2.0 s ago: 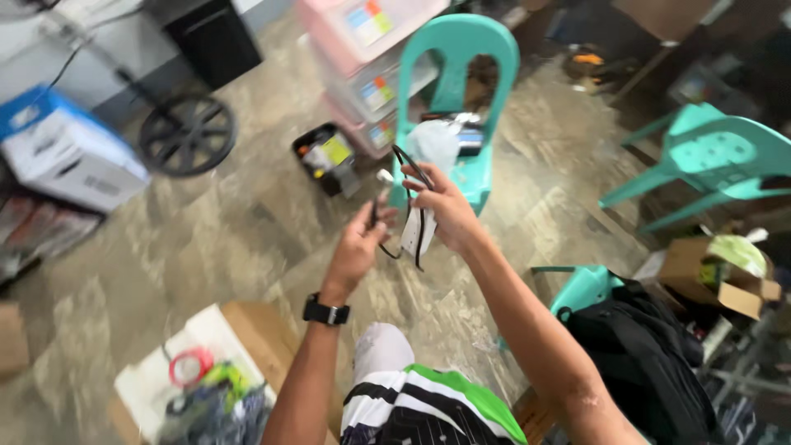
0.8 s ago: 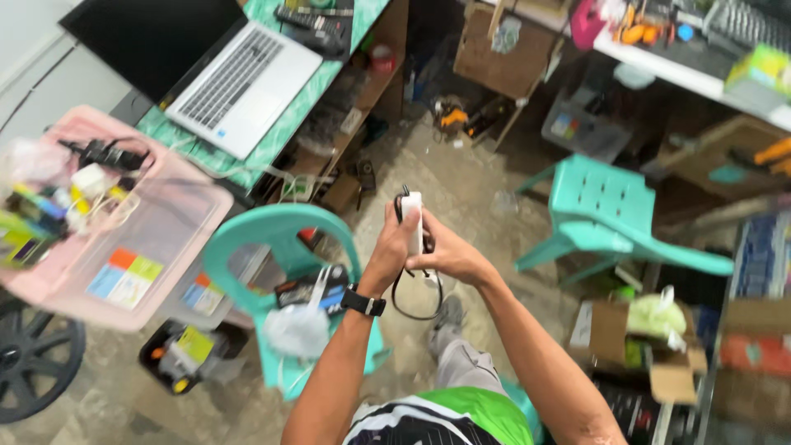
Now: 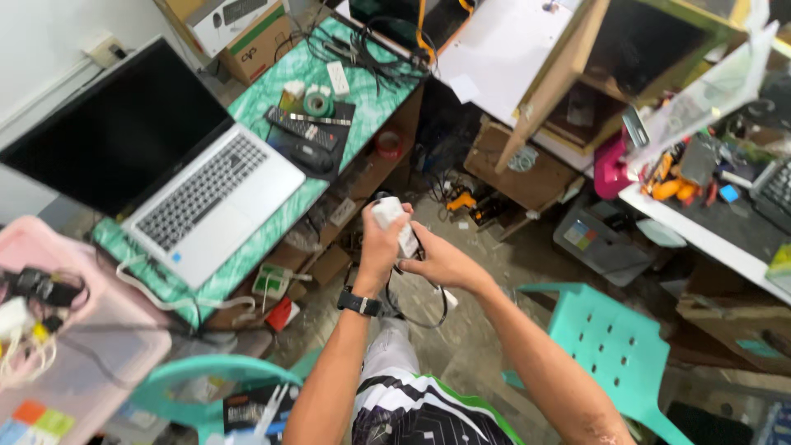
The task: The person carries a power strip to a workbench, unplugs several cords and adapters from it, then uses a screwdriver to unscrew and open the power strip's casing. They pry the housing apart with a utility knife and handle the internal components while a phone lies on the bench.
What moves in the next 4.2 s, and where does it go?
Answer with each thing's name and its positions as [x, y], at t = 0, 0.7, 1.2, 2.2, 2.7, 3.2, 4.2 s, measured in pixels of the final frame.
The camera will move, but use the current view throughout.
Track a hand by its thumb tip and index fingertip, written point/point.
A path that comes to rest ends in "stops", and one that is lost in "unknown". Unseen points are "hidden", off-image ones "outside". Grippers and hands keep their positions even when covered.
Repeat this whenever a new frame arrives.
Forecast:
white power strip with black cord: [395, 225] [329, 158] [352, 116] [378, 53] [296, 47] [280, 67] [256, 67]
white cordless outlet block: [337, 78] [337, 78] [337, 78] [337, 78] [337, 78] [337, 78] [306, 64]
bundle of black cable: [377, 56] [377, 56] [377, 56] [377, 56] [359, 56] [364, 63] [359, 67]
left hand: [401, 217]/[388, 203] [326, 167]/[349, 167] [372, 144]/[367, 141] [373, 89]/[373, 90] [307, 77]/[283, 85] [298, 115]/[279, 102] [280, 127]/[264, 113]
right hand: [401, 264]/[403, 223] [394, 187]/[384, 175] [493, 139]/[487, 133] [394, 131]/[389, 119] [376, 83]/[376, 83] [364, 90]/[364, 90] [316, 94]/[310, 91]

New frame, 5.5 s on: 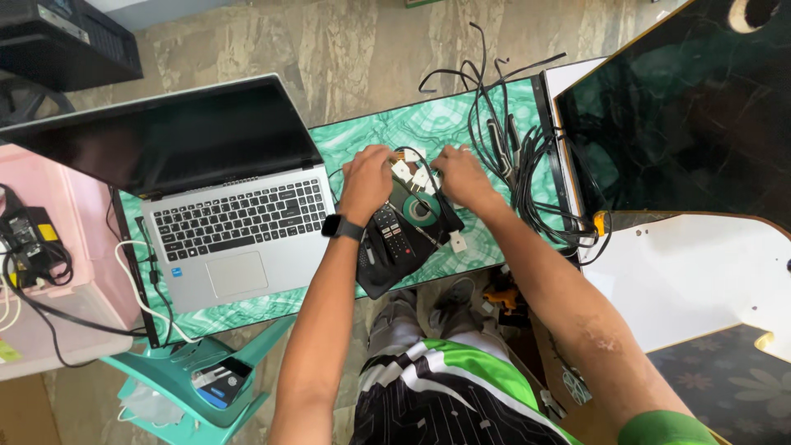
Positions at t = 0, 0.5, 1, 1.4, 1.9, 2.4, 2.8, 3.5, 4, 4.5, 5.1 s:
white cordless outlet block: hidden [457, 179] [457, 179] [457, 179] [457, 184] [457, 188] [458, 198] stops
bundle of black cable: [531, 179] [531, 179] [531, 179] [531, 179] [531, 179] [531, 179] [527, 183] [534, 194] [529, 185] [523, 170] [533, 195]
small white plug: [423, 180] [424, 183] [457, 155] [498, 167] [445, 180] [397, 195] [393, 202] [411, 192] [410, 205] [426, 200] [474, 168]
small white plug: [412, 156] [412, 156] [412, 156] [418, 157] [429, 169] [399, 188] [395, 193] [413, 184] [410, 197] [425, 192] [440, 172]
left hand: [390, 165]/[399, 149] [389, 149]/[403, 142] [389, 138]/[397, 137] [422, 160]/[423, 146] [430, 136]/[443, 152] [404, 169]/[401, 156] [402, 173]/[399, 167] [422, 163]/[419, 157] [423, 180]/[417, 171] [441, 174]/[442, 165] [499, 161]/[501, 170]
right hand: [435, 175]/[425, 162] [428, 194]/[406, 160] [449, 167]/[448, 144] [489, 176]/[494, 152] [439, 196]/[436, 160] [450, 190]/[470, 168] [475, 178]/[488, 172] [555, 168]/[557, 166] [468, 168]/[472, 163] [480, 157]/[481, 155] [505, 165]/[502, 165]

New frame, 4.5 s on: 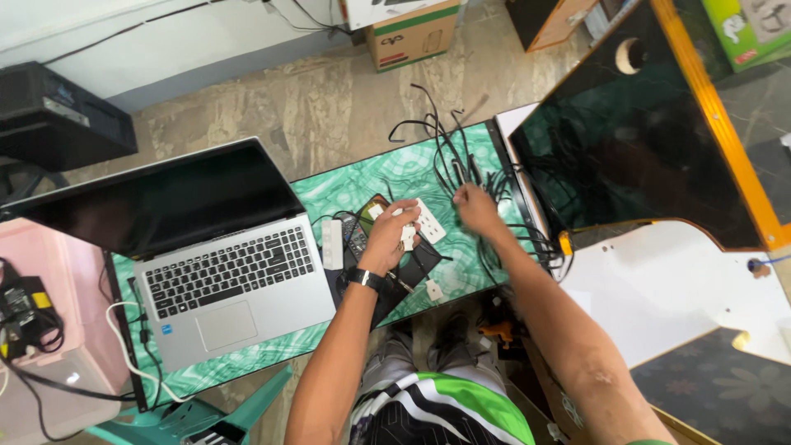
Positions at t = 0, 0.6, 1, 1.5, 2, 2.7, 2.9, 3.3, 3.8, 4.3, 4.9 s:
bundle of black cable: [488, 198] [495, 217] [480, 206] [493, 207] [491, 225] [494, 235] [503, 229] [494, 212] [497, 222] stops
short black cable: hidden [464, 197] [446, 202] [419, 186] [433, 159] [407, 99] [419, 145] [423, 144] [383, 174] [354, 187] [393, 172]
small white plug: [408, 235] [449, 202] [432, 212] [376, 187] [392, 158] [410, 187] [433, 204] [446, 204] [348, 177] [328, 189] [380, 236]
small white plug: [405, 227] [418, 207] [427, 191] [373, 171] [387, 145] [411, 178] [437, 197] [448, 192] [339, 165] [345, 148] [388, 215]
left hand: [417, 209]/[418, 202] [467, 192]/[470, 201] [448, 183]/[454, 188] [383, 139]/[396, 139] [390, 111]/[396, 113] [409, 145]/[423, 139] [452, 168]/[462, 165] [468, 175]/[476, 163] [350, 126]/[366, 115] [343, 155]/[399, 114] [404, 219]/[406, 200]
right hand: [452, 192]/[453, 191] [474, 196]/[472, 197] [470, 221]/[481, 176] [486, 215]/[494, 173] [462, 247]/[459, 227] [474, 210]/[470, 217] [491, 203]/[484, 213] [467, 216]/[452, 245] [483, 256]/[481, 255] [436, 198]/[453, 130] [430, 240]/[446, 240]

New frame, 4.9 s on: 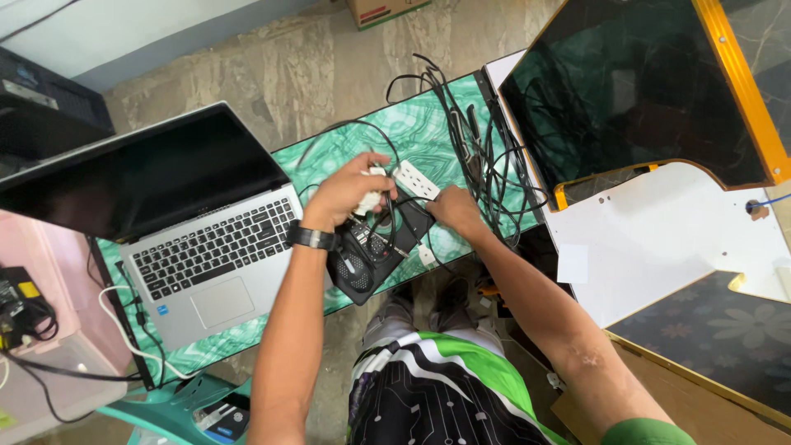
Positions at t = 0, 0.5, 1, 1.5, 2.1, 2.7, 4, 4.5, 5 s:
bundle of black cable: [488, 167] [488, 167] [481, 160] [484, 171] [495, 177] [504, 172] [589, 135] [576, 345] outside
short black cable: [377, 133] [368, 103] stops
left hand: [391, 182]/[393, 162] [392, 209]/[384, 185] [408, 203]/[397, 184] [406, 199]/[405, 181] [431, 209]/[433, 206] [434, 205]/[446, 183] [548, 81]/[555, 54] [515, 215]/[510, 142] [328, 341]/[328, 333]
right hand: [421, 202]/[438, 202] [439, 187]/[448, 215] [443, 203]/[455, 213] [432, 214]/[446, 222] [465, 175]/[520, 161] [494, 205]/[516, 177] [517, 143]/[528, 105] [488, 209]/[489, 204] [366, 381]/[341, 318]

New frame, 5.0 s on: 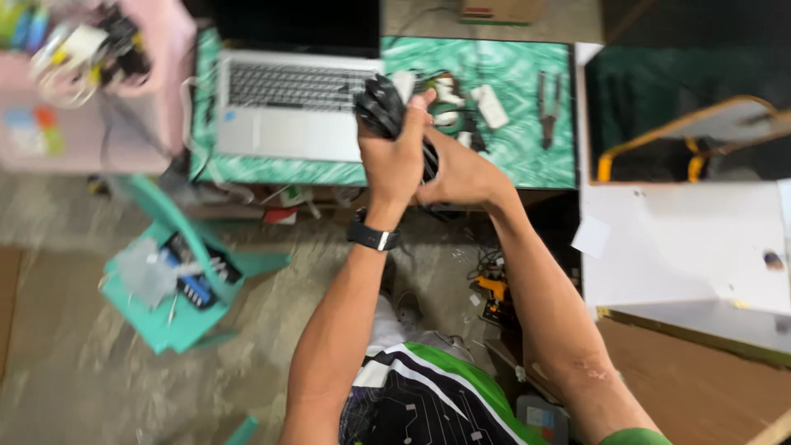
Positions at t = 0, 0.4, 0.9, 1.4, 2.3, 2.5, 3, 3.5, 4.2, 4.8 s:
bundle of black cable: [393, 121] [187, 228] outside outside outside outside outside outside outside [69, 114]
translucent flip-top box lid: [87, 133] [87, 133] [87, 133] [87, 133] [87, 133] [87, 133] [87, 133] [79, 129] [21, 80] [1, 62]
left hand: [416, 100]/[413, 105] [169, 186]/[167, 182] outside [32, 320]/outside outside outside outside outside outside [55, 85]/[99, 102]
right hand: [409, 188]/[408, 134] [280, 262]/[259, 210] [158, 329]/[153, 303] [55, 313]/[79, 302] [11, 303]/outside [11, 302]/outside [50, 246]/[42, 205] [50, 165]/[53, 161] [2, 94]/outside [0, 82]/outside

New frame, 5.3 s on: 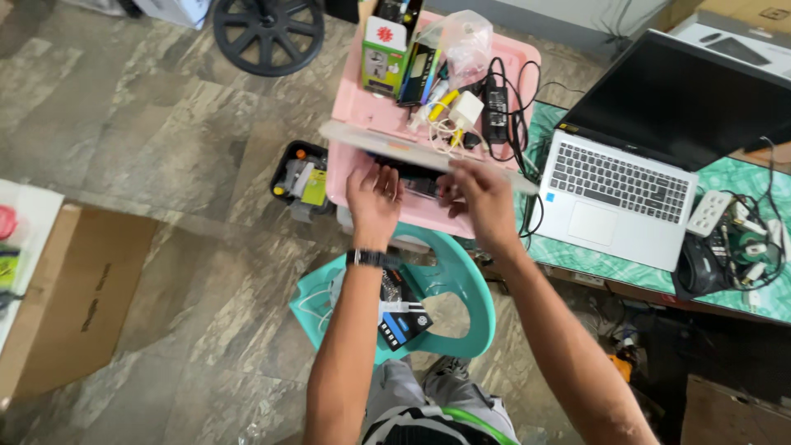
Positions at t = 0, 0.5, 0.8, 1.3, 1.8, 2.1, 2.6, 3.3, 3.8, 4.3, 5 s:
short black cable: [771, 167] [771, 167] [771, 167] [771, 167] [771, 167] [771, 167] [771, 167] [771, 167] [771, 167] [777, 168] [760, 186]
small white plug: hidden hidden hidden hidden hidden hidden hidden hidden [770, 264] [769, 245] [750, 249]
translucent flip-top box lid: [426, 156] [414, 187] [413, 186] [398, 192] stops
left hand: [356, 164]/[377, 162] [359, 210]/[355, 208] [412, 221]/[414, 218] [501, 262]/[492, 243] [547, 273]/[535, 252] [646, 294]/[642, 279] [722, 300]/[720, 283] [734, 274]/[740, 255] [764, 269]/[761, 256] [772, 248]/[753, 240] [751, 237]/[743, 243]
right hand: [460, 177]/[451, 166] [421, 233]/[416, 222] [443, 223]/[444, 210] [502, 236]/[515, 221] [600, 271]/[599, 261] [695, 311]/[691, 303] [766, 313]/[771, 301] [756, 278]/[758, 251] [781, 269]/[785, 251] outside outside

